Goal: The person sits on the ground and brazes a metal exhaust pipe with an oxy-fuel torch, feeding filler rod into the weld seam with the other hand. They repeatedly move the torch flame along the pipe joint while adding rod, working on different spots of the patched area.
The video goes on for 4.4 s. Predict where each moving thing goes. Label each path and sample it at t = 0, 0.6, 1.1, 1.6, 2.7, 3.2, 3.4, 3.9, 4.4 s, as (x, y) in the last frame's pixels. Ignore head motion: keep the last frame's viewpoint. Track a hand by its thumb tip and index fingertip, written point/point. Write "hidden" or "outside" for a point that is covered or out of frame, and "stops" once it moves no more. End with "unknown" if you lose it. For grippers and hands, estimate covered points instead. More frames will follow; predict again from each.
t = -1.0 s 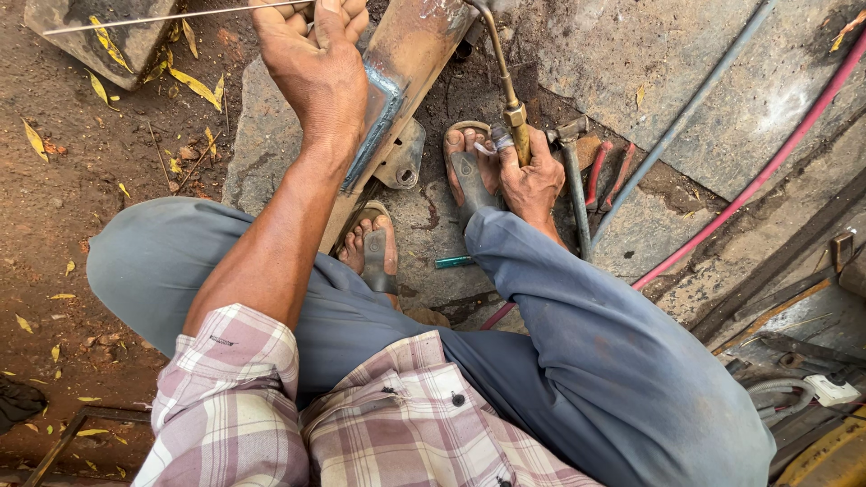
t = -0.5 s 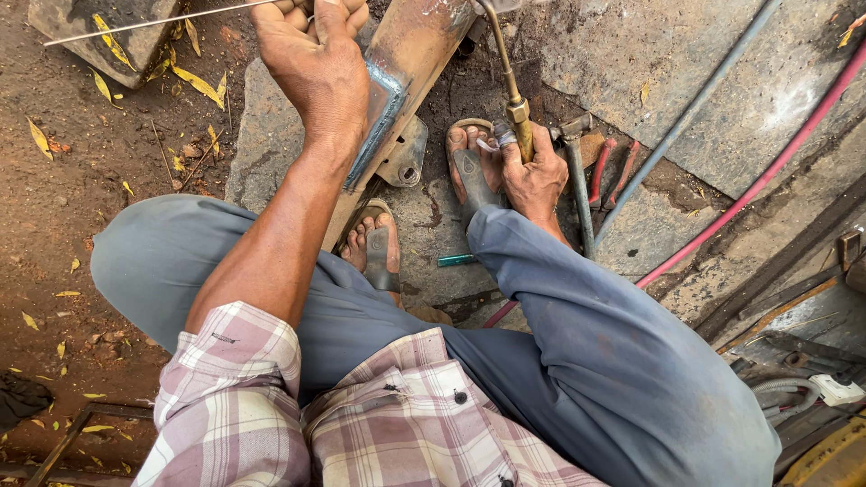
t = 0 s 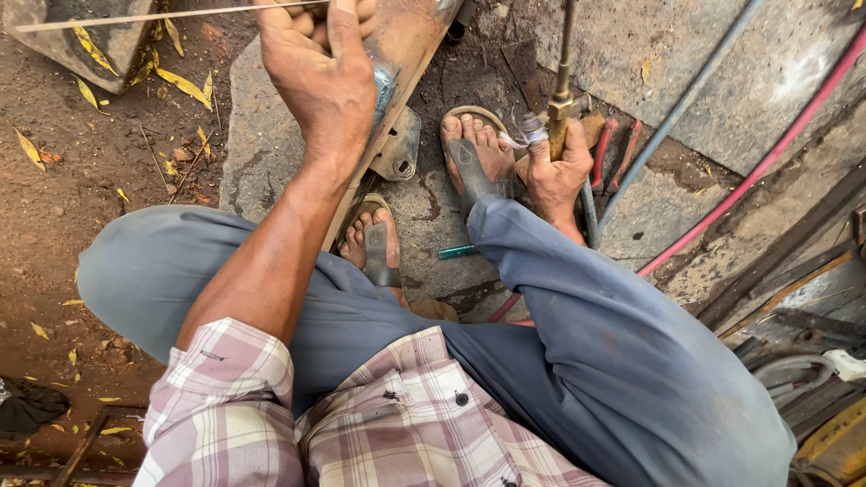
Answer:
brass gas welding torch: (560, 107) (511, 128) (491, 125) (493, 125) (490, 121) stops
thin metal filler rod: (203, 12) (272, 102) (274, 85) (274, 73) (274, 66) (277, 56) (277, 52) (270, 46) (276, 41)
left hand: outside (378, 47)/(365, 43) (366, 36)/(354, 26) (365, 30)/(351, 22) (359, 29)/(345, 22) (364, 14)/(347, 8) (364, 10)/(348, 4) (361, 6)/outside outside
right hand: (530, 110)/(542, 102) (509, 161)/(490, 168) (491, 154)/(474, 165) (485, 155)/(475, 165) (483, 153)/(470, 157) (485, 149)/(470, 150) (484, 149)/(473, 152) stops

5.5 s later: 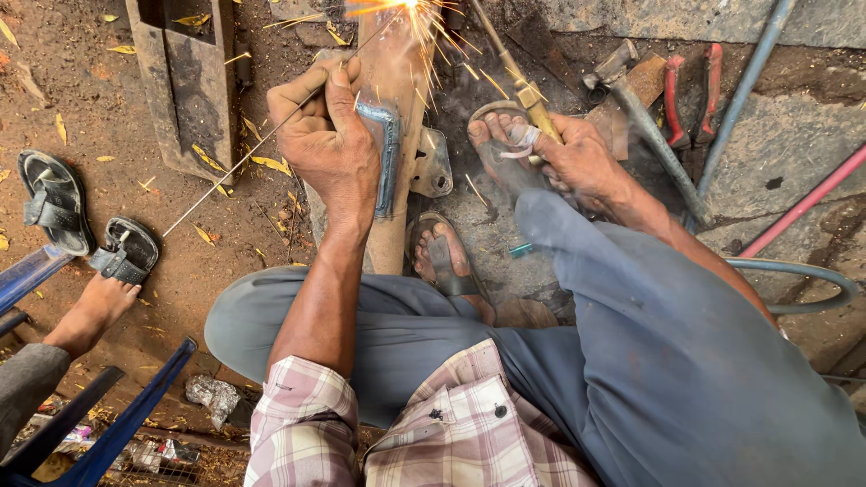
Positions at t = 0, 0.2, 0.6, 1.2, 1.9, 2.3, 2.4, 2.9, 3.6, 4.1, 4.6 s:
brass gas welding torch: (529, 96) (528, 95) (529, 95) (533, 94) (538, 89) (539, 89) (539, 89) (539, 84) (542, 82) (571, 69) (625, 48)
thin metal filler rod: (277, 127) (276, 129) (274, 131) (266, 130) (267, 121) (272, 118) (272, 118) (266, 120) (266, 119) (234, 141) (162, 173)
left hand: (336, 53)/(322, 53) (335, 54)/(322, 52) (334, 55)/(324, 53) (323, 46)/(311, 45) (322, 53)/(310, 54) (330, 60)/(318, 61) (329, 59)/(318, 60) (314, 44)/(303, 45) (315, 50)/(307, 51) (297, 50)/(289, 60) (204, 74)/(194, 78)
right hand: (521, 132)/(520, 144) (519, 132)/(517, 141) (518, 133)/(518, 140) (519, 130)/(527, 126) (530, 125)/(546, 124) (535, 124)/(552, 125) (533, 123)/(554, 126) (533, 120)/(551, 115) (536, 117)/(555, 105) (549, 116)/(570, 84) (594, 99)/(625, 46)

